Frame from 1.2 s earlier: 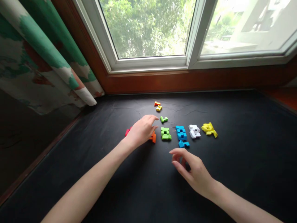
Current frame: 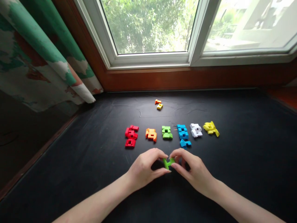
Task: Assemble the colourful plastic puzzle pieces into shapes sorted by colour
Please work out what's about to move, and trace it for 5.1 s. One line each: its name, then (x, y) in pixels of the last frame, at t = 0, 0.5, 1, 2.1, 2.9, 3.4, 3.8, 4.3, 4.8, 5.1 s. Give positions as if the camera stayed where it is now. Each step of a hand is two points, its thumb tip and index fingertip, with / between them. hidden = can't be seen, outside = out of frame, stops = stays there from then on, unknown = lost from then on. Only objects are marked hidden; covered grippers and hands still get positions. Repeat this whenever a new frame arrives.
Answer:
left hand: (170, 170)/(168, 160) (170, 174)/(166, 161) (170, 169)/(165, 164) (169, 170)/(165, 156) (168, 164)/(166, 157) (169, 168)/(167, 155) (169, 169)/(169, 156) (170, 171)/(168, 156) (172, 176)/(166, 160) (172, 174)/(164, 167)

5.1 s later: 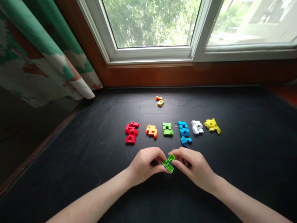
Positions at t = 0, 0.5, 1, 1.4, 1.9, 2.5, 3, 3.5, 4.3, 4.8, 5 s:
small green L-shaped puzzle piece: (169, 163) (169, 160) (168, 157) (169, 156) (169, 157) (170, 159) (169, 156) (170, 154) (170, 153) (170, 154) (170, 156)
left hand: (173, 170)/(164, 163) (170, 165)/(163, 163) (168, 162)/(162, 161) (169, 163)/(163, 160) (164, 154)/(166, 149) (165, 158)/(163, 156) (165, 158)/(163, 156) (166, 159)/(164, 156) (166, 158)/(167, 153) (166, 158)/(168, 155) (166, 160)/(168, 157)
right hand: (173, 160)/(170, 158) (175, 157)/(174, 157) (173, 165)/(172, 162) (175, 160)/(171, 158) (177, 158)/(172, 158) (178, 157)/(171, 154) (176, 162)/(173, 152) (176, 158)/(172, 149) (177, 156)/(171, 148) (175, 161)/(172, 151) (175, 159)/(173, 153)

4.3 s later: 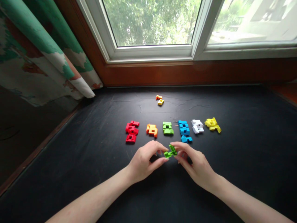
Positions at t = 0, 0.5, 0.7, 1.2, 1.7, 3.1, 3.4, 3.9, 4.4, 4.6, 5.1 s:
small green L-shaped puzzle piece: (171, 152) (170, 153) (171, 155) (171, 153) (175, 140) (173, 134) (173, 133) (170, 133) stops
left hand: (167, 157)/(168, 152) (167, 157)/(168, 154) (167, 159)/(168, 156) (167, 154)/(168, 152) (172, 141)/(171, 138) (172, 135)/(171, 129) (172, 135)/(172, 128) (168, 136)/(170, 129) (165, 136)/(166, 126) (166, 138)/(168, 127) (163, 108)/(160, 102)
right hand: (177, 155)/(172, 147) (176, 160)/(173, 150) (175, 158)/(173, 151) (176, 159)/(174, 152) (186, 151)/(182, 149) (184, 154)/(178, 154) stops

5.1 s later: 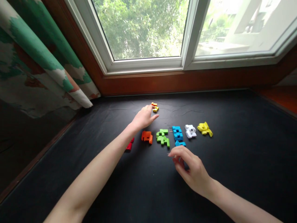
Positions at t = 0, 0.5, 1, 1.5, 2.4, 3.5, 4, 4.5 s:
yellow square-frame puzzle piece: (155, 109) (156, 106) (164, 153) (164, 161) (165, 156) stops
left hand: (157, 115)/(154, 109) (156, 109)/(154, 106) (164, 159)/(160, 153) (161, 162)/(164, 162) (161, 160)/(163, 154) (160, 161)/(163, 152) (160, 162)/(164, 153) (162, 163)/(164, 154)
right hand: (177, 160)/(170, 159) (177, 161)/(170, 160) (174, 157)/(171, 152) (168, 159)/(167, 160) (170, 160)/(169, 154) stops

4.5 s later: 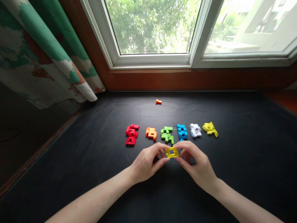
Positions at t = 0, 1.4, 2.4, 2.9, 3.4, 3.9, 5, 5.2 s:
left hand: (167, 160)/(169, 150) (171, 163)/(172, 149) (170, 163)/(170, 150) (172, 164)/(166, 153) (171, 165)/(164, 153) (171, 165)/(164, 153) (169, 159)/(162, 153) (169, 160)/(165, 150)
right hand: (177, 156)/(175, 151) (177, 157)/(173, 148) (177, 156)/(174, 148) (176, 159)/(173, 148) (174, 162)/(171, 150) (175, 160)/(171, 150) (178, 158)/(170, 151) (178, 157)/(171, 150)

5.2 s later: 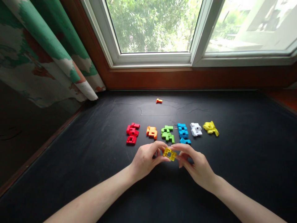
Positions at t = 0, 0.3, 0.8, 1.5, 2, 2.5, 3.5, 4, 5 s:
left hand: (170, 158)/(166, 149) (170, 160)/(165, 151) (170, 160)/(165, 151) (170, 157)/(164, 151) (170, 159)/(165, 151) (173, 165)/(166, 153) (171, 158)/(171, 152) stops

